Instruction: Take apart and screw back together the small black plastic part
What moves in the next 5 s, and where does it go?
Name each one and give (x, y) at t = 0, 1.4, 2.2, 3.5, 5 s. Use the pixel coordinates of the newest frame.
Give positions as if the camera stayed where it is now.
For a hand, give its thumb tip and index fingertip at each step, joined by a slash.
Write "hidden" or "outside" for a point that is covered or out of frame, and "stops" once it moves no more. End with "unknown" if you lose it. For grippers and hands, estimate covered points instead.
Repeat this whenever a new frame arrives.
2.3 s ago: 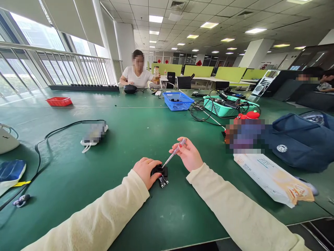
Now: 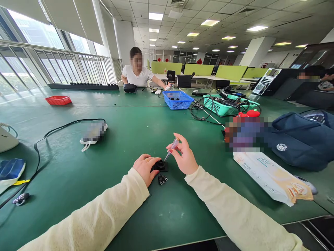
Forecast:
clear-handled screwdriver: (172, 149) (171, 152) (167, 155) (174, 154) (174, 153)
left hand: (156, 170)/(160, 159) (156, 169)/(160, 159) (154, 169)/(160, 159) (155, 170)/(160, 159) (149, 169)/(146, 163)
right hand: (170, 148)/(172, 134) (168, 154)/(169, 143) (166, 158)/(163, 148) (171, 154)/(174, 146) (175, 152)/(174, 143)

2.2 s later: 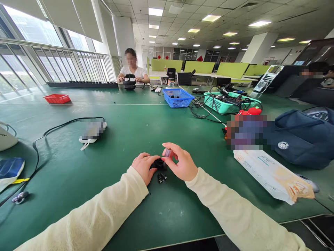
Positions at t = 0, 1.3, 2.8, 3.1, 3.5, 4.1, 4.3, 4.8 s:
clear-handled screwdriver: (166, 153) (173, 153) (173, 152) (173, 151) (174, 150) stops
black plastic housing: (160, 165) (160, 165) (160, 163) (163, 165) (160, 163) (123, 160) (94, 157) (81, 157)
flat black plastic cover: hidden hidden (146, 160) (140, 163) (139, 161) (98, 165) (65, 167) hidden
left hand: (153, 168)/(159, 157) (155, 168)/(159, 158) (148, 168)/(145, 162) (167, 180)/(165, 157) (158, 169)/(163, 159) (123, 163)/(125, 155) (95, 156)/(94, 152) (82, 157)/(80, 149)
right hand: (165, 157)/(162, 146) (171, 153)/(173, 145) (174, 150)/(173, 141) (174, 150)/(172, 140) (174, 148)/(174, 139) (179, 143)/(181, 134) stops

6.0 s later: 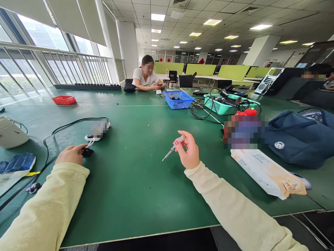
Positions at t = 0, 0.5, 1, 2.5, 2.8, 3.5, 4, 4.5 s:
black plastic housing: (87, 152) (86, 154) (86, 154) (88, 151) (88, 151) (147, 160) (162, 160) (159, 161)
left hand: (82, 148)/(85, 145) (82, 148)/(79, 144) (74, 156)/(70, 147) (86, 150)/(91, 142) (87, 150)/(91, 142) (143, 159)/(151, 154) (161, 163)/(167, 154) (160, 164)/(161, 154)
right hand: (176, 141)/(177, 133) (176, 142)/(177, 133) (176, 142)/(177, 133) (175, 142)/(176, 134) (175, 143)/(176, 134) (176, 141)/(179, 132) (179, 139)/(184, 130) (178, 140)/(184, 133)

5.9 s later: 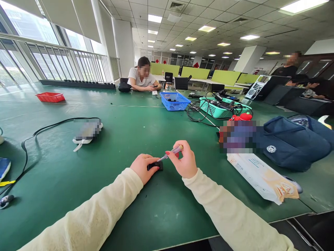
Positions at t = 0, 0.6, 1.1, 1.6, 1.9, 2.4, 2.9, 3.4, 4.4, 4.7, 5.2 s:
right hand: (167, 151)/(173, 149) (167, 150)/(169, 153) (168, 147)/(170, 150) (168, 148)/(171, 146) (167, 149)/(171, 149) (167, 149)/(172, 147) (172, 150)/(172, 137) (175, 147)/(173, 137) stops

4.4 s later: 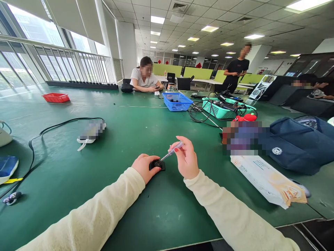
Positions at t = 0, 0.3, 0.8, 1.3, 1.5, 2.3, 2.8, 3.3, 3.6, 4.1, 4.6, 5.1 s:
clear-handled screwdriver: (172, 151) (172, 151) (172, 151) (171, 152) (172, 151) (173, 149) (173, 149) (173, 151) (172, 152) (171, 152) (173, 149) (168, 158)
right hand: (176, 147)/(176, 139) (177, 147)/(175, 139) (176, 147)/(175, 138) (177, 146)/(175, 138) (177, 147)/(175, 138) (164, 165)/(155, 161) (178, 142)/(179, 136) (178, 144)/(178, 137) (176, 148)/(173, 141) (174, 150)/(170, 143) (179, 141)/(180, 137) (169, 157)/(162, 153)

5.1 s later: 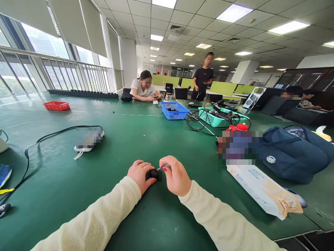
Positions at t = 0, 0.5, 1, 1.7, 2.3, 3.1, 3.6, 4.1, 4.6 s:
clear-handled screwdriver: (164, 167) (171, 157) (168, 158) (166, 155) (159, 154) (162, 157) (163, 155) (158, 154) (160, 154)
right hand: (166, 166)/(158, 162) (176, 150)/(177, 145) (172, 152)/(172, 147) (169, 147)/(169, 142) (159, 147)/(160, 144) (159, 149)/(163, 152) (163, 148)/(165, 148) (152, 145)/(158, 146) (154, 134)/(161, 143)

